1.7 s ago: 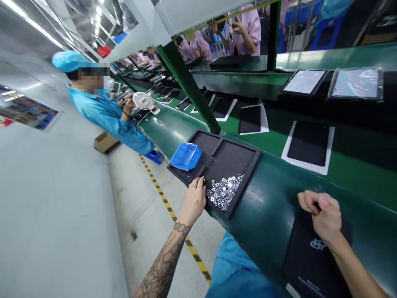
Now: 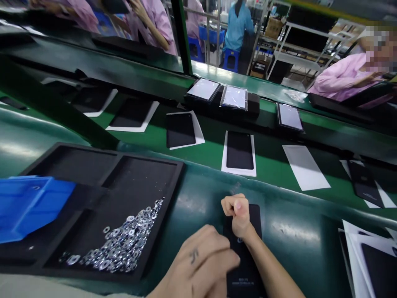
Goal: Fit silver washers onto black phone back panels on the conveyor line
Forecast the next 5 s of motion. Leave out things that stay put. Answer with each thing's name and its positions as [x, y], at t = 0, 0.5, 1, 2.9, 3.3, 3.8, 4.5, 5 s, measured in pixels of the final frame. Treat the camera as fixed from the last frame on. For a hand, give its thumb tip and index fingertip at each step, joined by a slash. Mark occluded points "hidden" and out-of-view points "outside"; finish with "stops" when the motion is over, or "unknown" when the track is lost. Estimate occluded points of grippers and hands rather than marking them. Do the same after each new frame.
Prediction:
black phone back panel: [243, 248] [243, 248] [243, 248] [346, 178] [369, 194] stops
black phone back panel: [239, 150] [239, 150] [239, 150] [239, 150] [276, 164] [278, 162] [317, 184] [331, 213]
white paper sheet: [239, 154] [239, 154] [239, 154] [239, 154] [239, 154] [277, 167] [291, 205] [276, 203]
black pressing tool with cream tip: [233, 206] [235, 208] [233, 208] [345, 187] [280, 168] [282, 167] [329, 193] [346, 220]
right hand: [236, 204]/[236, 218] [235, 202]/[236, 217] [236, 203]/[236, 218] [328, 181]/[329, 178] [277, 168]/[277, 168] [280, 168]/[280, 164] [319, 178]/[311, 178] [332, 212]/[326, 213]

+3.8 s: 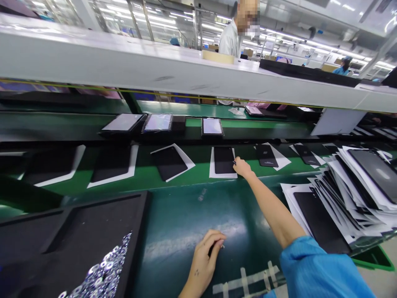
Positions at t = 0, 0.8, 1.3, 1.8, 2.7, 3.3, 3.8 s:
black phone back panel: [224, 160] [233, 162] [242, 174] [261, 224] [228, 246] stops
white paper sheet: [223, 163] [236, 182] [227, 188] [231, 166] [239, 163] stops
black pressing tool with cream tip: [237, 164] [257, 167] [263, 177] [278, 262] [256, 182] [255, 186] [254, 186]
left hand: [222, 240]/[226, 242] [221, 239]/[227, 241] [225, 230]/[232, 230] [239, 185]/[242, 184] [213, 216]/[213, 218] [213, 216]/[211, 216] [213, 215]/[216, 207]
right hand: [235, 165]/[236, 162] [248, 160]/[247, 162] [256, 177]/[255, 179] [270, 254]/[272, 262] [247, 177]/[247, 175] [246, 180]/[246, 180] [246, 178]/[247, 187]

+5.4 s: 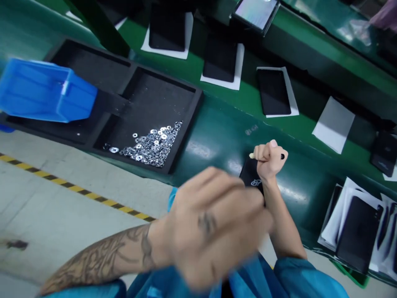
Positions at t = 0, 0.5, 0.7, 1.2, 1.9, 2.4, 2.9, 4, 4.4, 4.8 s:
black phone back panel: [251, 178] [251, 178] [251, 178] [251, 178] [251, 178] [251, 178] [258, 189] outside stops
black phone back panel: [274, 91] [274, 91] [274, 91] [274, 91] [274, 91] [274, 91] [274, 91] [298, 112] [294, 106] [344, 137]
black pressing tool with cream tip: [267, 156] [262, 155] [263, 157] [264, 157] [261, 159] [294, 175] [286, 231] [320, 127] [313, 125] [388, 164]
silver washer: hidden hidden hidden hidden hidden hidden [249, 204] [215, 166] [217, 170] [215, 164]
right hand: [273, 141]/[271, 163] [258, 142]/[261, 164] [256, 144]/[261, 164] [257, 145]/[261, 165] [261, 147]/[263, 167] [312, 160]/[296, 179] [274, 210]/[272, 200] [312, 125]/[314, 121] [310, 114]/[307, 108] [354, 144]/[344, 159]

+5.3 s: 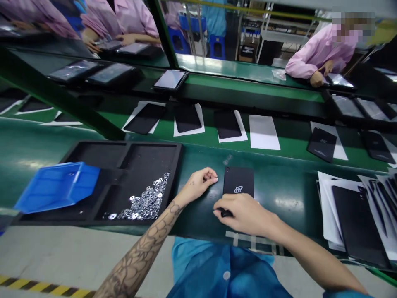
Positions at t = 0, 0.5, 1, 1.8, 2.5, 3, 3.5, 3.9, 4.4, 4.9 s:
black phone back panel: [238, 189] [237, 196] [237, 196] [237, 196] [237, 196] [237, 196] [237, 196] [237, 196] [244, 185] [311, 139]
black pressing tool with cream tip: [227, 214] [260, 180] [260, 181] [230, 163] [227, 160] [228, 159] [228, 161] [256, 170] [271, 211] [327, 140]
silver washer: [216, 179] [227, 168] [226, 168] hidden hidden hidden hidden [224, 168] [231, 161] hidden
silver washer: hidden hidden hidden hidden hidden hidden [133, 196] [225, 205] [234, 200] [212, 218]
left hand: [218, 179]/[216, 180] [228, 168]/[227, 168] [228, 170]/[224, 163] [185, 163]/[183, 159] [154, 192]/[156, 192] [151, 192]/[153, 194] [129, 189]/[126, 189] [219, 208]/[225, 207] [230, 200]/[234, 200] [209, 221]/[212, 217]
right hand: [219, 211]/[219, 213] [260, 160]/[258, 162] [261, 161]/[259, 164] [230, 149]/[236, 165] [218, 151]/[229, 167] [220, 153]/[229, 168] [220, 153]/[228, 169] [248, 158]/[247, 173] [257, 192]/[257, 185] [312, 137]/[315, 137]

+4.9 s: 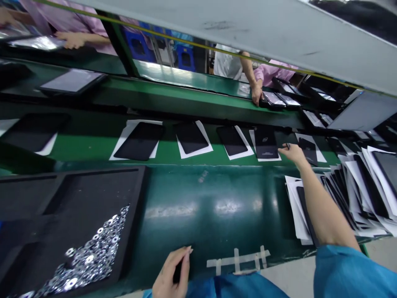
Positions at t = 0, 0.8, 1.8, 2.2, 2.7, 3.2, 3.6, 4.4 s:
black phone back panel: [232, 141] [233, 140] [229, 226] stops
black pressing tool with cream tip: [289, 148] [251, 149] [259, 218] [257, 220] [257, 217] [235, 188] [225, 188] [225, 189]
silver washer: [189, 249] [195, 247] [219, 194] [220, 192] [220, 193] [220, 193] hidden hidden
left hand: [186, 255]/[189, 249] [190, 255]/[194, 249] [218, 195]/[219, 196] [220, 193]/[219, 194] [218, 195]/[224, 186] [220, 191]/[221, 183] [116, 218]/[113, 213] [112, 225]/[112, 225]
right hand: [277, 147]/[280, 145] [244, 138]/[241, 140] [247, 206]/[252, 195] [246, 209]/[250, 198] [247, 209]/[248, 204] [235, 174]/[241, 190] [219, 177]/[227, 194] [218, 180]/[226, 196]

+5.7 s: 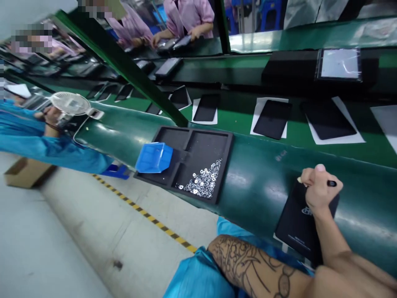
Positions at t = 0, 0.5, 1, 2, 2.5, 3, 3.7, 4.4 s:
black phone back panel: [305, 219] [304, 218] [306, 220] outside outside stops
black phone back panel: [329, 119] [329, 119] [329, 119] [329, 119] [371, 120] [378, 114] [313, 218] [301, 212]
black pressing tool with cream tip: [318, 181] [328, 238] [342, 265] outside [385, 135] outside [343, 213] [368, 195]
silver washer: hidden hidden hidden [270, 204] [260, 203] [253, 197] [279, 185] [288, 177]
right hand: [314, 167]/[312, 188] [309, 230]/[310, 212] [313, 241]/[304, 221] outside [367, 134]/[369, 133] [393, 122]/[381, 121] [321, 200]/[312, 201] [391, 176]/[379, 177]

